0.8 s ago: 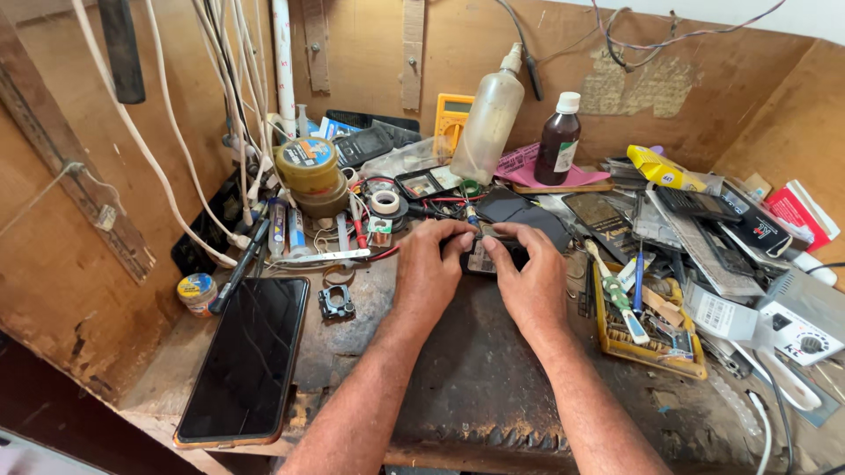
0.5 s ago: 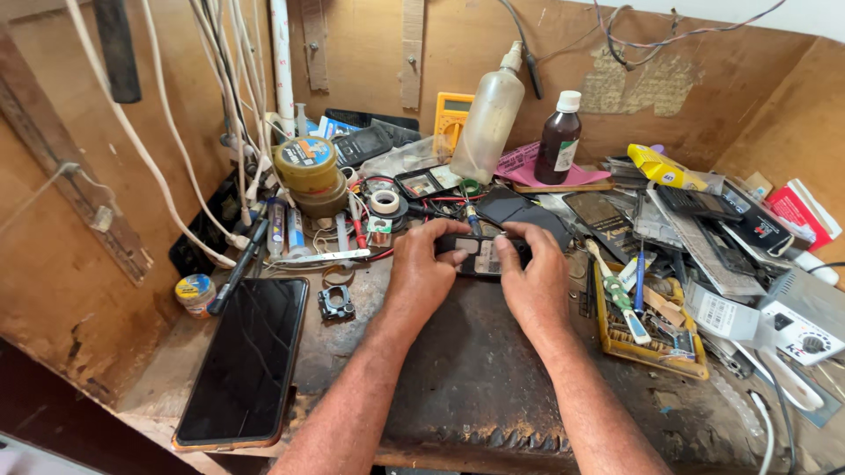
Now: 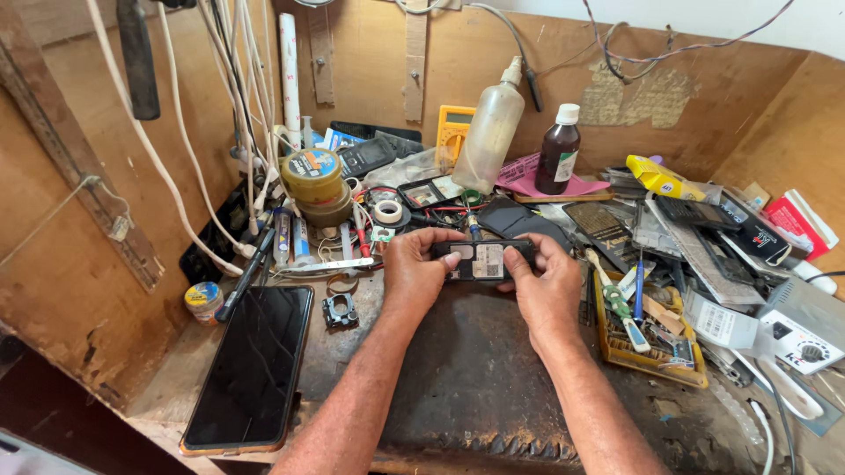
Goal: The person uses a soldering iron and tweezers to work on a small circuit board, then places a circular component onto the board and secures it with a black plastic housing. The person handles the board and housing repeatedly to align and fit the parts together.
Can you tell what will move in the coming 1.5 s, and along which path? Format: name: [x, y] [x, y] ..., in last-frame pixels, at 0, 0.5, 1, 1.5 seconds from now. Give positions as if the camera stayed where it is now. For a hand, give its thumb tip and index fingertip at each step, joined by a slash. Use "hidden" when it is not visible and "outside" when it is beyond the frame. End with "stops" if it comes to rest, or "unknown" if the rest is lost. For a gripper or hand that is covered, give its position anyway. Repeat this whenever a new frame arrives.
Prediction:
left hand: [460, 257]/[464, 236] [466, 254]/[465, 228] [470, 262]/[458, 224] [457, 269]/[448, 223]
right hand: [507, 249]/[510, 238] [510, 247]/[511, 237] [503, 258]/[520, 228] [497, 264]/[516, 231]

